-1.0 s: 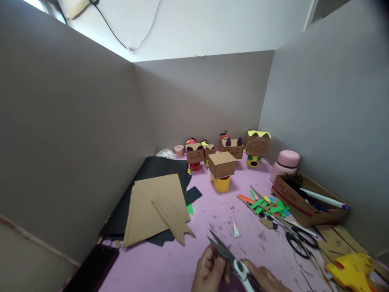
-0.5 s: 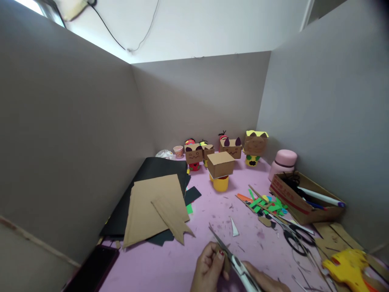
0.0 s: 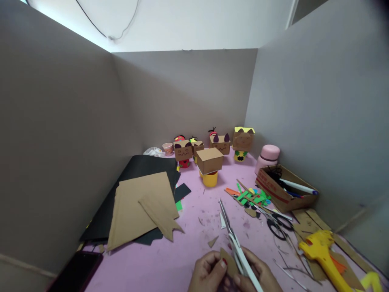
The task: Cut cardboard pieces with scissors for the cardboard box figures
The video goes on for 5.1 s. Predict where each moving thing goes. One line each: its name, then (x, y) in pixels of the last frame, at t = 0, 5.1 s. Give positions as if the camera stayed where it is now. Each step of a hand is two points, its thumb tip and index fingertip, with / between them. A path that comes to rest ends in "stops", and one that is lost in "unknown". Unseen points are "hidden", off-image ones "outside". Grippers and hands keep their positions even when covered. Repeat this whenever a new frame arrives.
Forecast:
small leaf-shaped cardboard piece: (229, 262) (232, 271)
left hand: (226, 259)/(229, 273) (218, 251)/(227, 264)

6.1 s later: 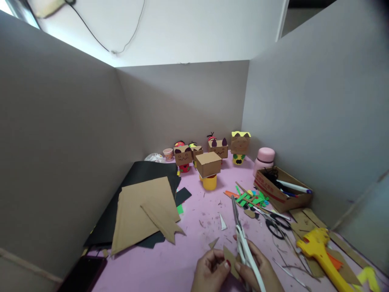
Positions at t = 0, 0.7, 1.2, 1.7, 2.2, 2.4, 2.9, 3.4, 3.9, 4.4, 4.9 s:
white-handled scissors: (243, 240) (244, 252) (231, 246) (232, 251) (232, 256) (232, 255) (235, 252) (222, 255) (220, 260) stops
small leaf-shaped cardboard piece: (232, 262) (218, 257) (209, 250) (220, 270) (224, 281) (219, 271) (219, 274) (200, 252) (200, 257) stops
left hand: (230, 260)/(228, 261) (218, 252)/(218, 256) (209, 251)/(207, 252) (210, 257)/(216, 263) (220, 275)/(227, 276) (217, 268)/(221, 264) (218, 272)/(209, 270) (199, 251)/(198, 245) (204, 258)/(205, 256) stops
right hand: (231, 264)/(233, 240) (235, 264)/(233, 237) (224, 263)/(221, 233) (224, 278)/(221, 248) (226, 286)/(218, 250) (227, 286)/(220, 254) (229, 274)/(223, 244) (232, 283)/(221, 245) (231, 288)/(218, 253) outside/(218, 258) (232, 288)/(219, 255)

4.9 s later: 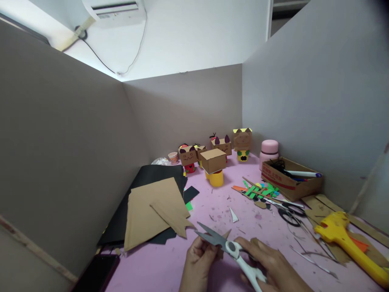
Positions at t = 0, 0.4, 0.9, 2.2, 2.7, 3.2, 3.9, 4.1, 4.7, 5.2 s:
white-handled scissors: (233, 250) (232, 248) (231, 244) (240, 240) (245, 240) (245, 241) (241, 246) (242, 244) (234, 252) (234, 252)
small leaf-shaped cardboard piece: (212, 243) (213, 242) (216, 240) (233, 258) (235, 255) (233, 256) (228, 256) (218, 247) (210, 241) (210, 241)
left hand: (216, 245)/(217, 245) (216, 242)/(216, 239) (215, 241)/(214, 244) (234, 259)/(232, 266) (229, 251)/(237, 268) (232, 254)/(235, 268) (229, 255)/(225, 260) (219, 245)/(215, 250) (213, 239)/(213, 243) (213, 240)/(214, 246)
right hand: (248, 276)/(231, 244) (245, 271)/(233, 244) (239, 270)/(232, 251) (241, 272)/(229, 240) (243, 267)/(237, 241) (240, 268)/(234, 239) (240, 276)/(231, 252) (245, 278)/(233, 245) (251, 287)/(231, 252) (249, 288)/(230, 252)

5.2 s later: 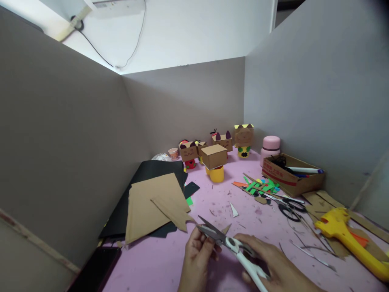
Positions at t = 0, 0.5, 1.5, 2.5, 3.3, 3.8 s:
white-handled scissors: (234, 245) (233, 244) (234, 241) (234, 244) (238, 237) (242, 238)
small leaf-shaped cardboard piece: (210, 234) (211, 235) (212, 236) (216, 242) (227, 252) (238, 263)
left hand: (214, 234)/(214, 239) (214, 236)/(215, 240) (215, 234)/(214, 236) (212, 232)/(217, 239) (224, 241)/(223, 240) (228, 245)/(234, 247)
right hand: (249, 280)/(230, 246) (248, 277)/(230, 244) (243, 270)/(229, 241) (245, 274)/(230, 247) (238, 269)/(228, 236) (247, 270)/(233, 242)

